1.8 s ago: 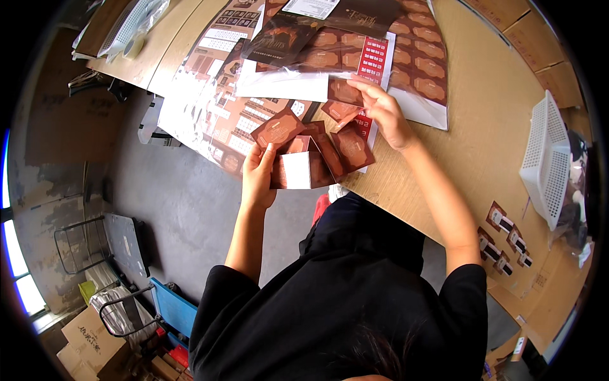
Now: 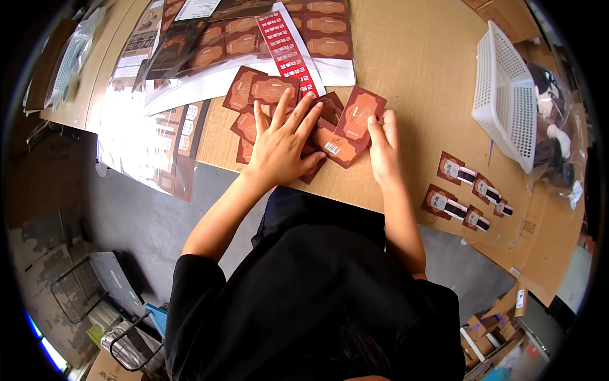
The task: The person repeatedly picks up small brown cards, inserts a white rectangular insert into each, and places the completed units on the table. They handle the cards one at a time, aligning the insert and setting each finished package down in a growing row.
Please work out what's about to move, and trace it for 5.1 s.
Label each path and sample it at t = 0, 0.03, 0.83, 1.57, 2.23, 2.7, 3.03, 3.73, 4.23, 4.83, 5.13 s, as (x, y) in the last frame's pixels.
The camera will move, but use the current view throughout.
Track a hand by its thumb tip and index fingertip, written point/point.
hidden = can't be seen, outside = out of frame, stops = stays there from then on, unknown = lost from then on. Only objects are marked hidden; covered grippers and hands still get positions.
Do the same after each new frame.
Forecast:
brown card with fold-out label: (361, 114) (360, 116) (384, 118) (386, 154) (386, 163) (387, 157) (380, 163) (372, 160) (399, 182) (431, 218) (456, 233)
pile of brown cards: (266, 112) (267, 113) (281, 114) stops
left hand: (322, 153)/(320, 106) (322, 152)/(323, 106) (317, 137)/(310, 102) (362, 167)/(367, 165) (372, 180)/(373, 181) (373, 175)/(372, 174) (370, 168)/(372, 156) (366, 164)/(381, 148) (388, 184)/(401, 171) (424, 219)/(431, 207) (426, 240)/(433, 225)
right hand: (372, 115)/(371, 119) (373, 116)/(371, 119) (399, 121)/(394, 124) (379, 172)/(404, 147) (379, 177)/(399, 157) (396, 167)/(400, 174) (398, 165)/(403, 171) (424, 158)/(419, 162) (425, 181)/(432, 184) (443, 228)/(457, 223) (469, 245)/(480, 243)

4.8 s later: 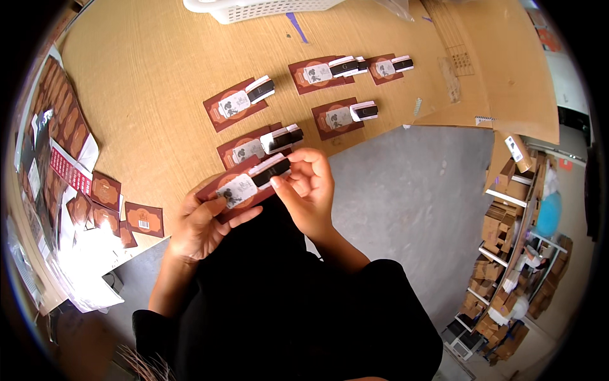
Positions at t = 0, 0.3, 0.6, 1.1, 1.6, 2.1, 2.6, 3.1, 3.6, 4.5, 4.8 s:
brown card with fold-out label: (236, 190) (331, 155) (406, 109) (306, 171) (258, 189) (236, 194) (234, 187) (226, 161) (233, 154) (240, 156) (236, 159)
left hand: (223, 201)/(237, 172) (240, 225)/(255, 190) (203, 240)/(215, 208) (218, 228)/(210, 185) (235, 206)/(234, 173) (216, 204)/(208, 182) (214, 198)/(204, 177) (206, 173)/(198, 153) (221, 179)/(207, 148) (235, 185)/(222, 143) (214, 193)/(200, 156)
right hand: (274, 181)/(290, 159) (363, 154)/(382, 137) (428, 115)/(435, 108) (341, 155)/(352, 132) (314, 169)/(314, 154) (281, 182)/(286, 179) (281, 177)/(285, 174) (320, 153)/(328, 145) stops

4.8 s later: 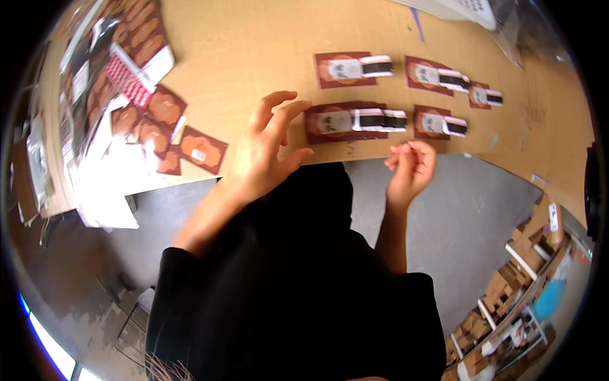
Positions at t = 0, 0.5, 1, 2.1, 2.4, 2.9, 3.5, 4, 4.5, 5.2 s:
brown card with fold-out label: (203, 150) (208, 146) (211, 177) (156, 188) (171, 168) (203, 166) (241, 148) (243, 156) (239, 151) (226, 162)
left hand: (297, 147)/(302, 105) (217, 167)/(181, 134) (191, 168)/(199, 169) (119, 187)/(129, 155) (142, 182)/(138, 136) (177, 154)/(186, 138) (230, 188)/(235, 176) (236, 198)/(236, 182) (229, 178)/(231, 172) (203, 162)/(220, 159)
right hand: (407, 146)/(413, 143) (412, 144)/(415, 142) (275, 192)/(280, 169) (181, 192)/(168, 199) (202, 183)/(187, 176) (223, 194)/(210, 177) (236, 181)/(241, 147) (241, 178)/(244, 156) (241, 165)/(245, 171) (273, 148)/(279, 158)

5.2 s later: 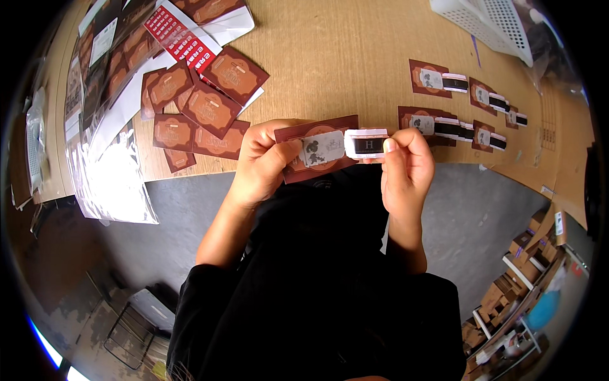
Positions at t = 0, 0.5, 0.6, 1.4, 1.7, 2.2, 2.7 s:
brown card with fold-out label: (319, 149) (319, 148) (319, 149) (318, 149) (318, 150) (316, 150) (341, 151)
left hand: (299, 144)/(316, 144) (304, 153)/(321, 134) (302, 153)/(321, 132) (303, 152)/(321, 136) (302, 153)/(319, 138) (298, 151)/(312, 139) (331, 154)/(327, 153)
right hand: (385, 140)/(387, 151) (387, 141)/(387, 152) (385, 142)/(387, 153) (386, 143)/(385, 152) (386, 143)/(386, 154) (383, 148)/(379, 156) (395, 155)/(393, 158)

